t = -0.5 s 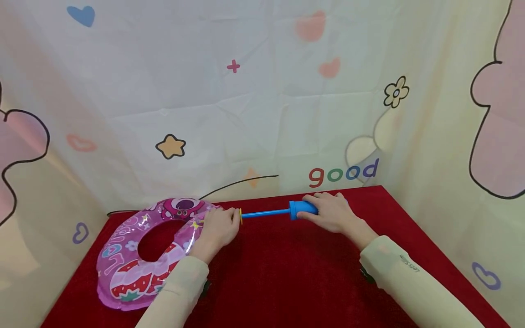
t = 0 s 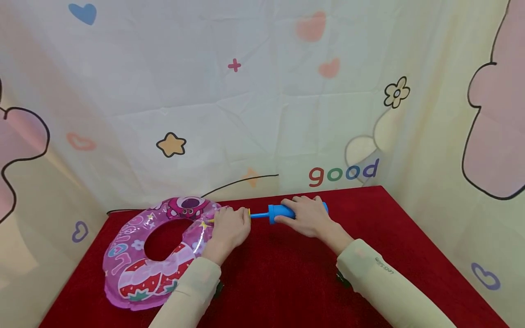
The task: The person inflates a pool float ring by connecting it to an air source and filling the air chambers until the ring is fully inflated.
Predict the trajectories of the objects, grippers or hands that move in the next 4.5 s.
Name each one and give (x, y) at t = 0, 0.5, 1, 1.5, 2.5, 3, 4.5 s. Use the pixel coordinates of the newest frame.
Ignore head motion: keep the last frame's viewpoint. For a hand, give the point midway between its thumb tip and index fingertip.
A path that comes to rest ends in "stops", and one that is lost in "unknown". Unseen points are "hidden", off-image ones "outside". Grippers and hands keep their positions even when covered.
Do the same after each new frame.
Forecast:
blue and yellow hand pump: (272, 214) (265, 218) (290, 211) (280, 215) (276, 213) (282, 211) (295, 209)
right hand: (281, 208) (276, 210) (299, 206) (289, 208) (287, 207) (291, 205) (303, 203)

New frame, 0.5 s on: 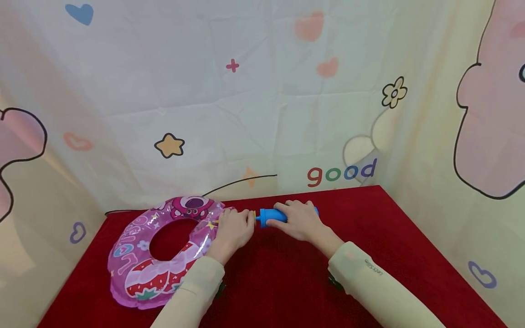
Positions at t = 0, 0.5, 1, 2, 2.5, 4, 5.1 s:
blue and yellow hand pump: (263, 218) (288, 211) (278, 215) (275, 213) (281, 211) (293, 209) (272, 215)
pink inflatable swim ring: (169, 248) (156, 247) (158, 247) (162, 246) (158, 246) (156, 247) (172, 247)
left hand: (255, 214) (240, 213) (243, 214) (247, 212) (243, 208) (243, 209) (260, 212)
right hand: (274, 211) (298, 206) (287, 208) (286, 207) (290, 205) (301, 203) (282, 208)

